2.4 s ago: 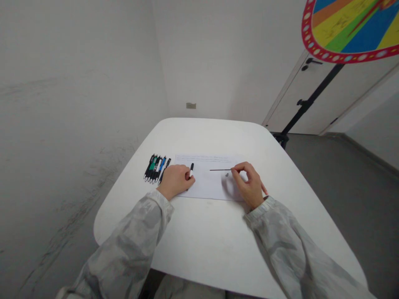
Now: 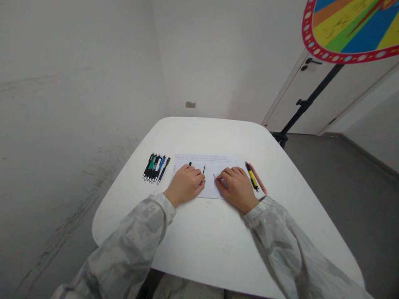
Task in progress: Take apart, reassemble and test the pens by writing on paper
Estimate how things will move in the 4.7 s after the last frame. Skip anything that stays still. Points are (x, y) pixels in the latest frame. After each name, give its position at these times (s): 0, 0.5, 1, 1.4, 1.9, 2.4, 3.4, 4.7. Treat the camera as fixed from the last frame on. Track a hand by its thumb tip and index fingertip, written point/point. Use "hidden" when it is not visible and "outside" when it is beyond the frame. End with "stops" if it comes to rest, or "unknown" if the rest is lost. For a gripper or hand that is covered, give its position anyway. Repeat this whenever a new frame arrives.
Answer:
thin black ink refill: (203, 173) (203, 173) (204, 174) (204, 174) (204, 174) (204, 174) (204, 174) (210, 178)
left hand: (204, 182)/(202, 182) (206, 181)/(204, 181) (189, 162)/(191, 161) (183, 163)/(187, 162) (182, 165)/(186, 163) (181, 166)/(186, 163) (194, 168)/(197, 165) (203, 181)/(204, 181)
right hand: (218, 179)/(218, 182) (218, 179)/(217, 182) (229, 174)/(224, 169) (234, 176)/(227, 166) (232, 181)/(225, 169) (226, 180)/(224, 166) (229, 179)/(222, 172) (221, 180)/(219, 176)

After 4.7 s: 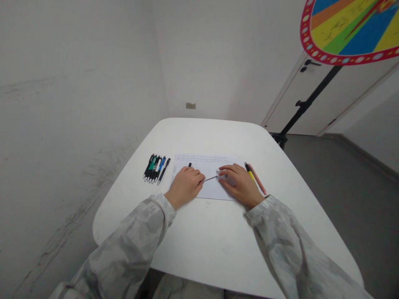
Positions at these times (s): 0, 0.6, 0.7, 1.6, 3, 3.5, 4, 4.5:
thin black ink refill: (210, 179) (208, 174) (207, 173) (213, 172) (214, 174) (215, 172) (218, 167) (224, 165)
left hand: (203, 181)/(203, 182) (200, 176)/(199, 177) (200, 175)/(201, 174) (202, 173)/(203, 173) (206, 175)/(207, 175) (203, 173)/(202, 168) (190, 171)/(187, 172) (198, 169)/(196, 168)
right hand: (221, 180)/(218, 176) (222, 179)/(221, 180) (224, 177)/(223, 178) (227, 174)/(227, 174) (225, 177)/(224, 175) (227, 173)/(227, 175) (231, 171)/(231, 172) (238, 168)/(237, 169)

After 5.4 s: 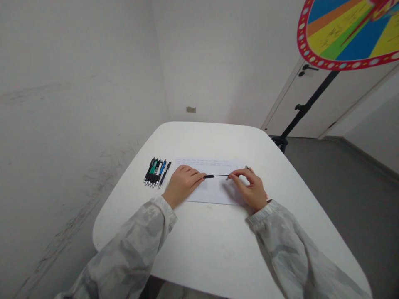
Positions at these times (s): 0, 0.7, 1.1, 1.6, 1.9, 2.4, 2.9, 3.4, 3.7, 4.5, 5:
white pen barrel with black grip: (203, 177) (210, 183) (210, 182) (209, 182) (208, 181) (205, 177) (205, 178) (206, 179) stops
left hand: (205, 179)/(205, 176) (211, 185)/(210, 182) (210, 184)/(210, 182) (210, 184)/(210, 182) (209, 182)/(208, 181) (206, 179)/(206, 176) (206, 179)/(206, 177) (207, 181)/(207, 179) stops
right hand: (230, 176)/(230, 178) (223, 181)/(223, 182) (223, 181)/(223, 183) (223, 181)/(222, 182) (223, 182)/(221, 179) (225, 179)/(226, 179) (226, 178)/(223, 179) (224, 180)/(222, 178) (223, 181)/(221, 179) stops

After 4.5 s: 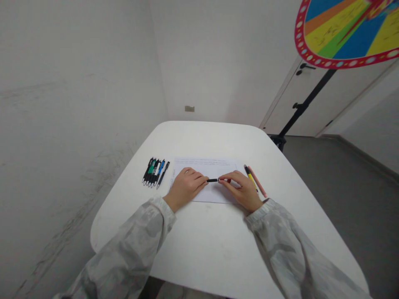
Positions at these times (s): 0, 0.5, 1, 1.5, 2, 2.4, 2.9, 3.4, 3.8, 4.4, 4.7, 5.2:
right hand: (220, 181)/(219, 180) (220, 182)/(218, 179) (220, 181)/(219, 180) (220, 181)/(219, 180) (220, 182)/(219, 180) (220, 180)/(220, 179) (220, 182)/(219, 180) (223, 180)/(222, 188) (223, 180)/(223, 187) (222, 183)/(220, 184) (223, 182)/(223, 187) (222, 182)/(224, 188)

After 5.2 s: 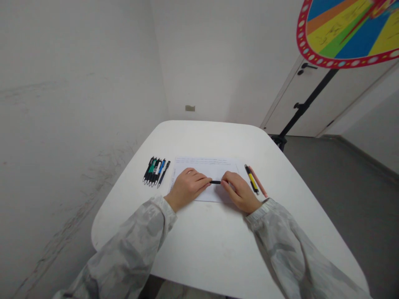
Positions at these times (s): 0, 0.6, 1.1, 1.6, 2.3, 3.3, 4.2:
white pen barrel with black grip: (211, 182) (211, 183) (209, 175) (210, 182) (211, 175) (245, 164) (245, 161)
left hand: (211, 184)/(212, 181) (211, 185)/(212, 181) (207, 175)/(202, 174) (211, 183)/(210, 181) (209, 181)/(207, 177) (205, 184)/(205, 184) (211, 203)/(209, 185)
right hand: (222, 182)/(224, 188) (222, 181)/(225, 189) (224, 178)/(222, 182) (221, 183)/(218, 177) (227, 162)/(221, 164) (256, 151)/(257, 159) (257, 147)/(256, 154)

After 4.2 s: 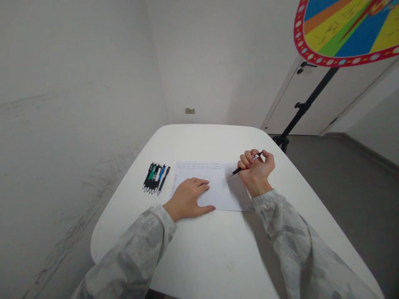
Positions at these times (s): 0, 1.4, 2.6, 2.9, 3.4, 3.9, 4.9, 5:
white pen barrel with black grip: (247, 164) (239, 165) (194, 162) (192, 166) stops
left hand: (214, 209)/(211, 190) (211, 202)/(209, 193) (192, 204)/(196, 198) (186, 195)/(187, 192) (185, 193)/(185, 184) stops
right hand: (259, 150)/(258, 157) (241, 154)/(240, 147) (186, 161)/(187, 164) (185, 166)/(185, 169) stops

